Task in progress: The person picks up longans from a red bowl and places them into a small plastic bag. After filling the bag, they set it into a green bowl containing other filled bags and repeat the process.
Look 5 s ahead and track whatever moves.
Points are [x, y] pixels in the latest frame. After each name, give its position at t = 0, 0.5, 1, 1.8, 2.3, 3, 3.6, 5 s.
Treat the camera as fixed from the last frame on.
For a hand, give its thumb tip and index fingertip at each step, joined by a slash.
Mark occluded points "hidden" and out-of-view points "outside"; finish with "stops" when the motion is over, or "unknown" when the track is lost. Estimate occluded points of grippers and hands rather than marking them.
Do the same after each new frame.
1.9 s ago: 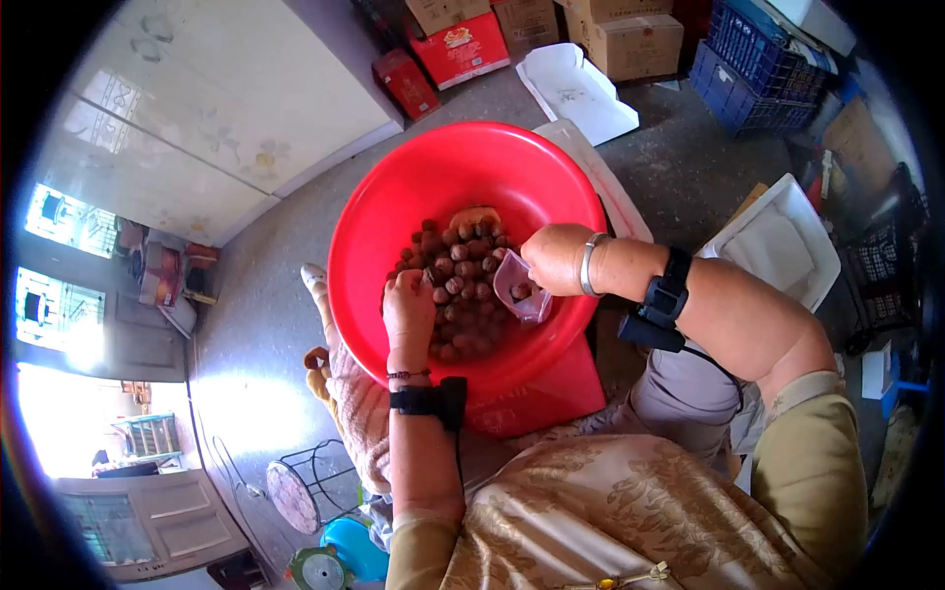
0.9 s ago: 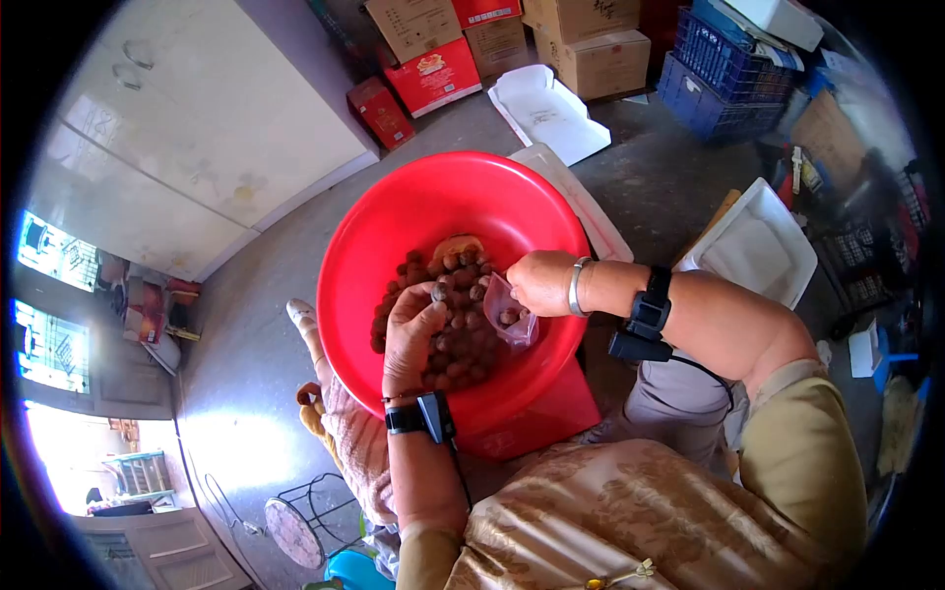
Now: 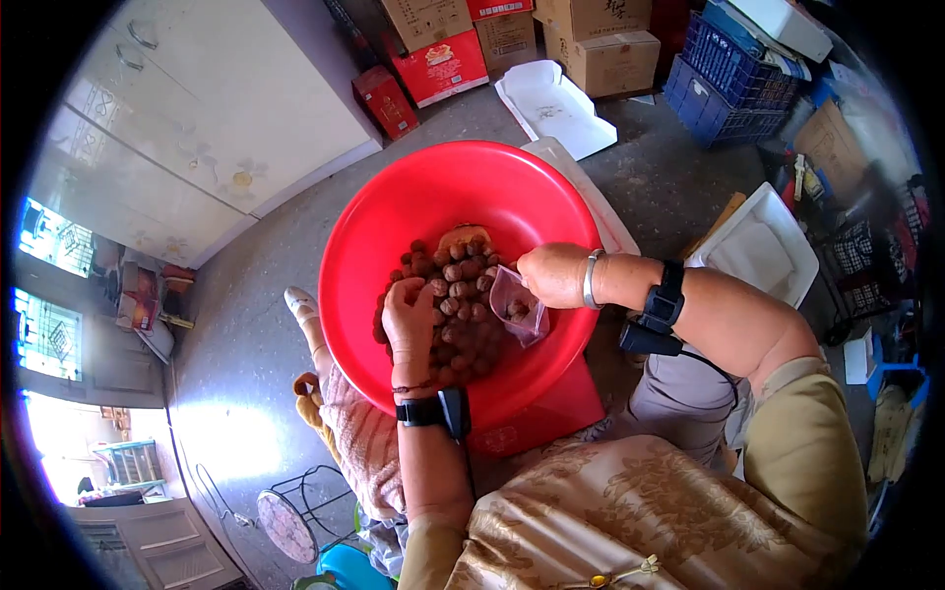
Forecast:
round brown longan: hidden [449, 305] [460, 276] hidden hidden hidden hidden hidden
left hand: [429, 283]/[422, 279] [451, 313]/[448, 291] [460, 281]/[457, 268] [466, 296]/[463, 282] [464, 315]/[459, 298] [473, 287]/[476, 277] [435, 288]/[431, 279] [475, 283]/[478, 271]

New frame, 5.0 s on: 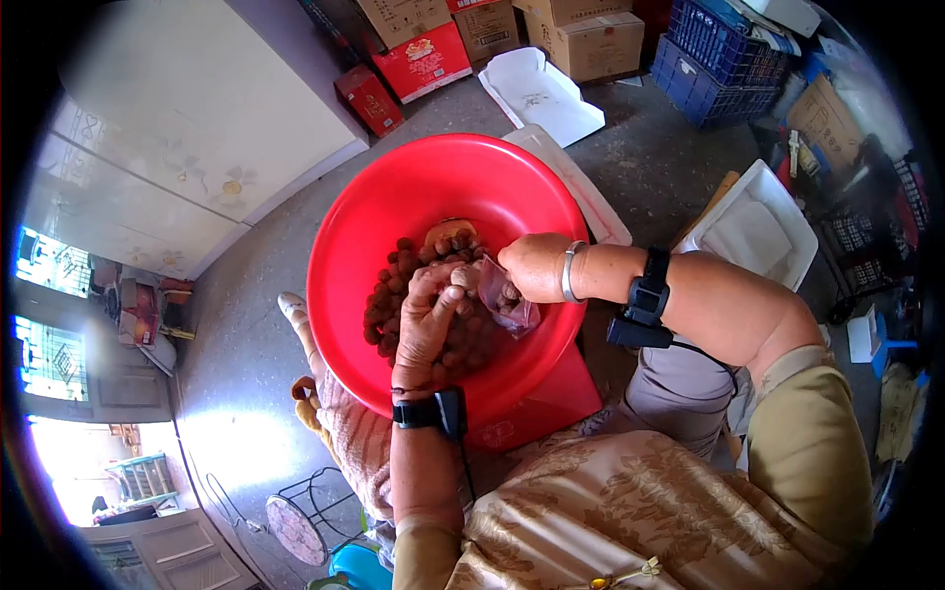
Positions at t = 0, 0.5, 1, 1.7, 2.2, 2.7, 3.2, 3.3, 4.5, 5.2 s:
large brown longan: [465, 277] [424, 284] [424, 284] hidden hidden hidden hidden hidden hidden hidden
left hand: [455, 280]/[458, 267] [444, 297]/[429, 297] [441, 335]/[423, 321] [442, 294]/[436, 274] [442, 282]/[432, 262] [430, 297]/[423, 268] [427, 289]/[409, 270] [428, 287]/[409, 270] [443, 284]/[436, 269] [443, 285]/[426, 272]

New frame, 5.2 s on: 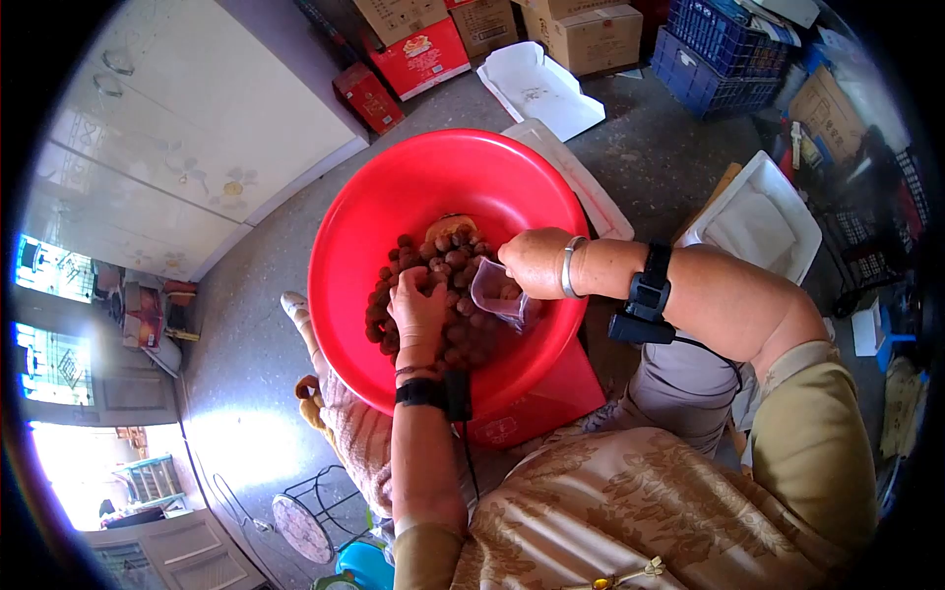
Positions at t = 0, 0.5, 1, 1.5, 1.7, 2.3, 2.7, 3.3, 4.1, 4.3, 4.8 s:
round brown longan: [428, 283] [444, 271] [454, 261] hidden hidden hidden hidden hidden hidden hidden hidden
round brown longan: hidden hidden hidden hidden hidden [432, 281] [452, 269] hidden hidden hidden hidden
round brown longan: hidden hidden hidden hidden hidden hidden hidden hidden [448, 294] [447, 273] [459, 272]
left hand: [443, 281]/[426, 269] [445, 268]/[439, 263] [449, 272]/[448, 264] [446, 290]/[440, 258] [446, 293]/[443, 271] [441, 280]/[432, 266] [448, 272]/[447, 259] [455, 284]/[451, 272] [455, 291]/[443, 280] [446, 273]/[442, 270] [463, 281]/[458, 265]

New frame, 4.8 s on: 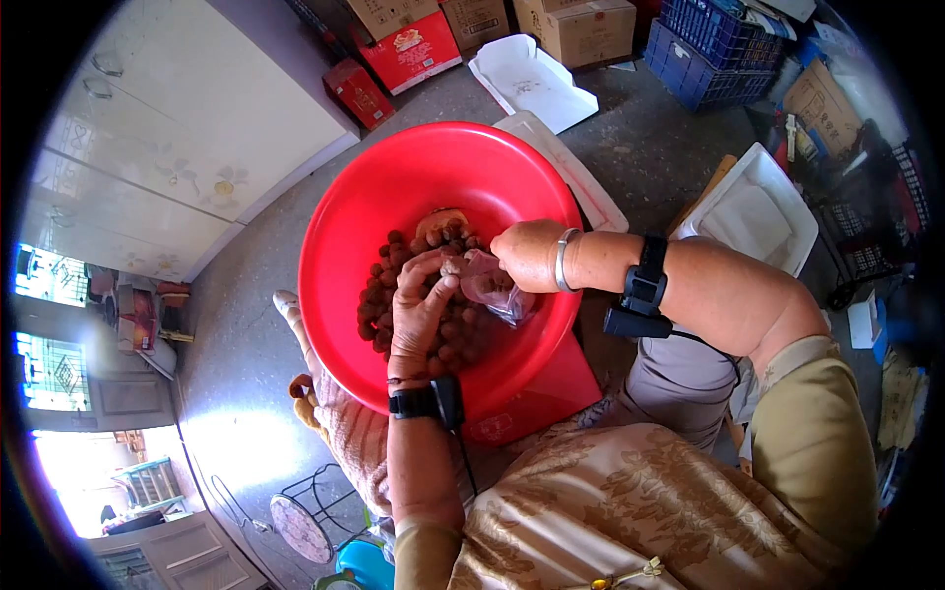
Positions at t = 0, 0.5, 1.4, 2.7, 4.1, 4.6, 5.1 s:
left hand: [456, 276]/[451, 260] [440, 284]/[428, 281] [444, 313]/[430, 303] [460, 284]/[459, 284] [445, 330]/[440, 321] [446, 305]/[429, 295] [481, 295]/[455, 289]

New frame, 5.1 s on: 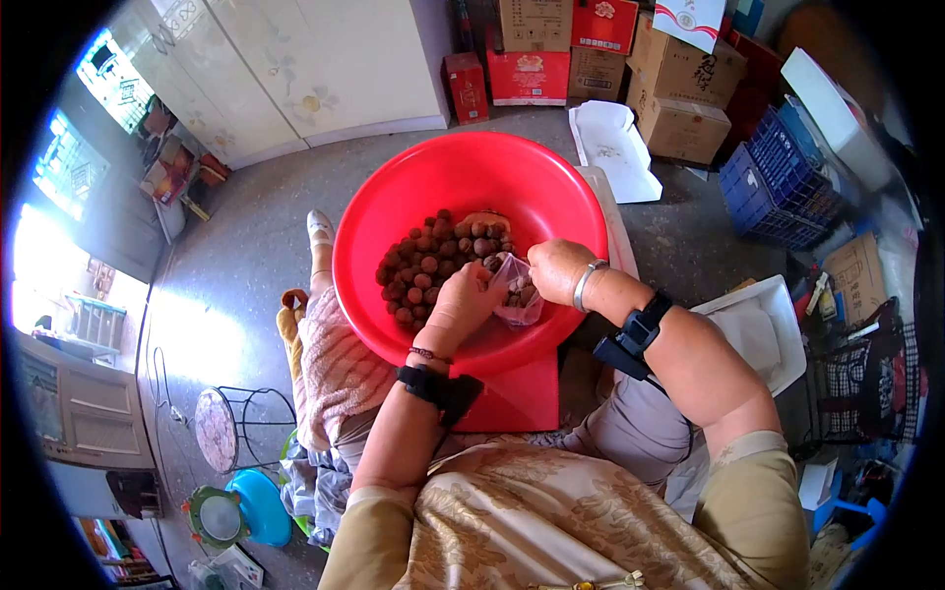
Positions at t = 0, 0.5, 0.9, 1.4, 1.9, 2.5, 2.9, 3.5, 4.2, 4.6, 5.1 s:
small clear plastic bag of longans: [517, 292] [511, 292] [514, 290] [514, 288] [516, 290] [516, 291] [518, 294] [521, 323] [216, 412] [246, 535] [293, 549]
left hand: [503, 283]/[483, 271] [479, 272]/[474, 270] [467, 288]/[464, 279] [455, 299]/[454, 293] [490, 262]/[475, 248] [500, 279]/[487, 275] [506, 277]/[506, 280] [508, 289]/[503, 289] [198, 412]/[200, 414] [219, 534]/[225, 533] [265, 531]/[268, 534]
right hand: [537, 266]/[540, 268] [541, 266]/[544, 266] [541, 264]/[545, 265] [538, 265]/[543, 266] [544, 268]/[544, 268] [539, 266]/[544, 266] [524, 268]/[529, 272] [507, 274]/[512, 275] [526, 256]/[531, 253] [543, 257]/[546, 253] [557, 244]/[561, 243]

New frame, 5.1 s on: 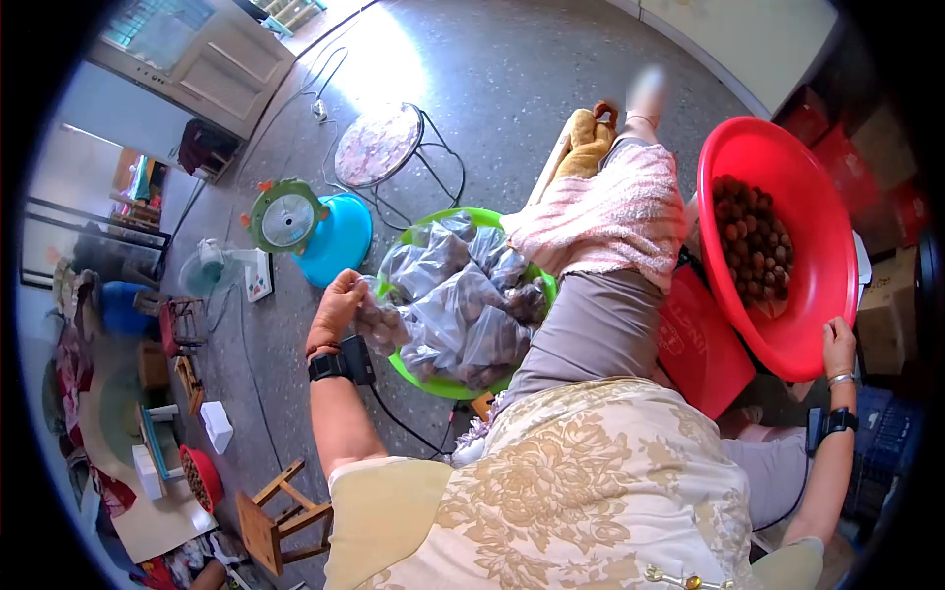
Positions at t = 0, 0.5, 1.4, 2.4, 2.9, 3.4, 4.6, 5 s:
small clear plastic bag of longans: [378, 320] [385, 321] [483, 273] [343, 283] [390, 300] [389, 296] [399, 299] [399, 299]
left hand: [366, 277]/[366, 283] [384, 281]/[381, 284] [445, 262]/[446, 269] [333, 273]/[336, 277] [431, 287]/[426, 290] [418, 284]/[389, 267] [483, 305]/[476, 263] [481, 301]/[480, 271]

